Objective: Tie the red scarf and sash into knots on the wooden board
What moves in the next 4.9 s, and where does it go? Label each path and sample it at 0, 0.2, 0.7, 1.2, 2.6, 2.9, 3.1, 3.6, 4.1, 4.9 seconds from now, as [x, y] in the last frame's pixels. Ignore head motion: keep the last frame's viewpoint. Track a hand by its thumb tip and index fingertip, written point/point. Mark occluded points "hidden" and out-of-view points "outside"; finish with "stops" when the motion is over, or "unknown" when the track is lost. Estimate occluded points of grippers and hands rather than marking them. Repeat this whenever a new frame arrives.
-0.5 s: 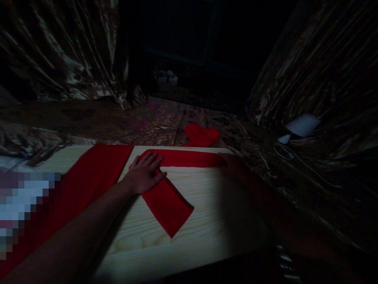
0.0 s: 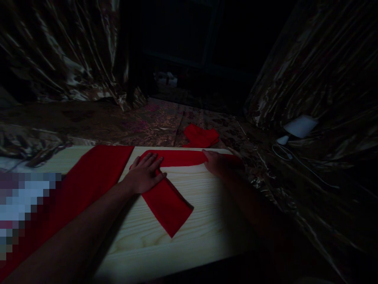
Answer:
red fringed scarf: [180, 159] [179, 156] [177, 157] [176, 156] [172, 165] [172, 167] [173, 169] [171, 172] [170, 173] [171, 168]
left hand: [164, 173]/[162, 158] [165, 173]/[162, 158] [165, 173]/[162, 157] [166, 173]/[162, 156] [169, 211]/[167, 186] [176, 226]/[172, 198] [176, 227]/[172, 199] [158, 230]/[161, 207] [137, 208]/[143, 198] [152, 216]/[159, 199]
right hand: [208, 160]/[204, 149] [206, 155]/[203, 149] [197, 155]/[195, 152] [196, 157]/[195, 156] [188, 187]/[186, 187] [187, 193]/[185, 190] [189, 181]/[185, 181] [175, 206]/[169, 205] unknown

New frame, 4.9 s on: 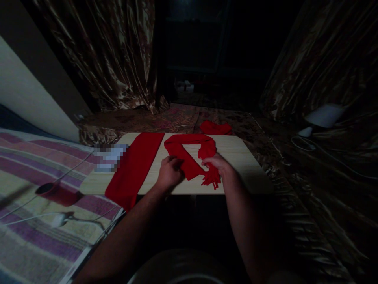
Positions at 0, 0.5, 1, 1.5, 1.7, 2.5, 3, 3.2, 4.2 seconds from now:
left hand: [179, 169]/[182, 160] [184, 168]/[181, 160] [182, 164]/[181, 165] [179, 168]/[183, 165] [185, 165]/[180, 175] [187, 168]/[182, 174] [187, 169]/[184, 173] [187, 169]/[184, 173] [181, 160]/[180, 160]
right hand: [201, 163]/[202, 158] [200, 164]/[201, 159] [198, 165]/[198, 158] [197, 165]/[200, 161] [197, 165]/[198, 159] [193, 160]/[193, 161] [191, 165]/[192, 163] [190, 163]/[191, 162] unknown

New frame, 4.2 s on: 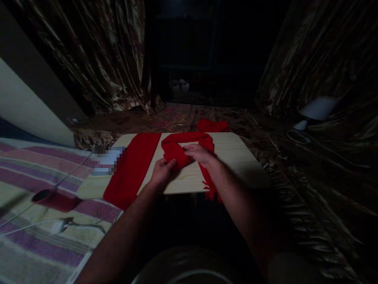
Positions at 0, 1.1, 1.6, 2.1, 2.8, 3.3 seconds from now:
left hand: [179, 159]/[178, 159] [179, 163]/[178, 161] [183, 164]/[181, 166] [173, 158]/[173, 157] [168, 158]/[168, 153] [175, 162]/[175, 158]

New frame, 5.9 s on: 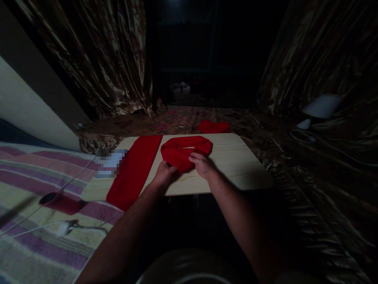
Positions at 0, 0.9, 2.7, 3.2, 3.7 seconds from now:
left hand: [184, 167]/[182, 158] [182, 173]/[180, 166] [176, 156]/[180, 152] [178, 157]/[180, 151] [181, 159]/[182, 153]

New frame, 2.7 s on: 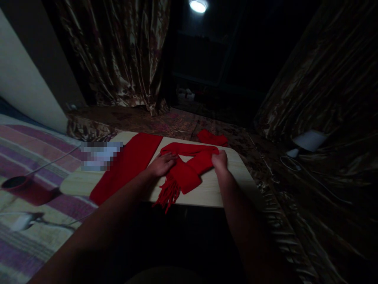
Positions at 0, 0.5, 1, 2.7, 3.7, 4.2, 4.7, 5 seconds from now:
left hand: [175, 161]/[178, 157] [177, 163]/[179, 157] [179, 165]/[180, 159] [182, 174]/[182, 169] [185, 177]/[187, 174] [187, 168]/[186, 171] [182, 172]/[178, 182] [177, 174]/[170, 172]
right hand: [212, 157]/[213, 153] [201, 162]/[200, 161] [211, 157]/[208, 150] [191, 166]/[191, 171] [188, 166]/[189, 170] [193, 171]/[191, 167] [194, 168]/[196, 170] [192, 172]/[196, 176]

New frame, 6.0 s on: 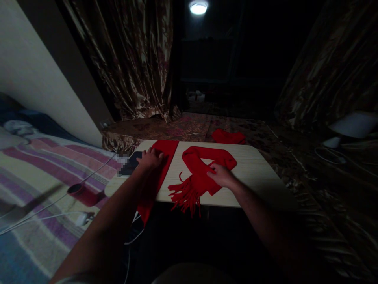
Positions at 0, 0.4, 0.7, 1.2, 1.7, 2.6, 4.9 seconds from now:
red fringed scarf: [208, 154] [207, 153] [208, 152] [208, 153] [208, 146] [210, 151] [210, 152]
left hand: [164, 153]/[156, 150] [196, 170]/[193, 163] [201, 174]/[195, 162] [192, 158]/[187, 155] [190, 148]/[187, 150] [202, 163]/[204, 159] unknown
right hand: [207, 173]/[208, 172] [204, 170]/[205, 169] [202, 168]/[194, 159] [227, 151]/[226, 152] [228, 149]/[228, 149] [206, 167]/[205, 163] [216, 175]/[213, 174]

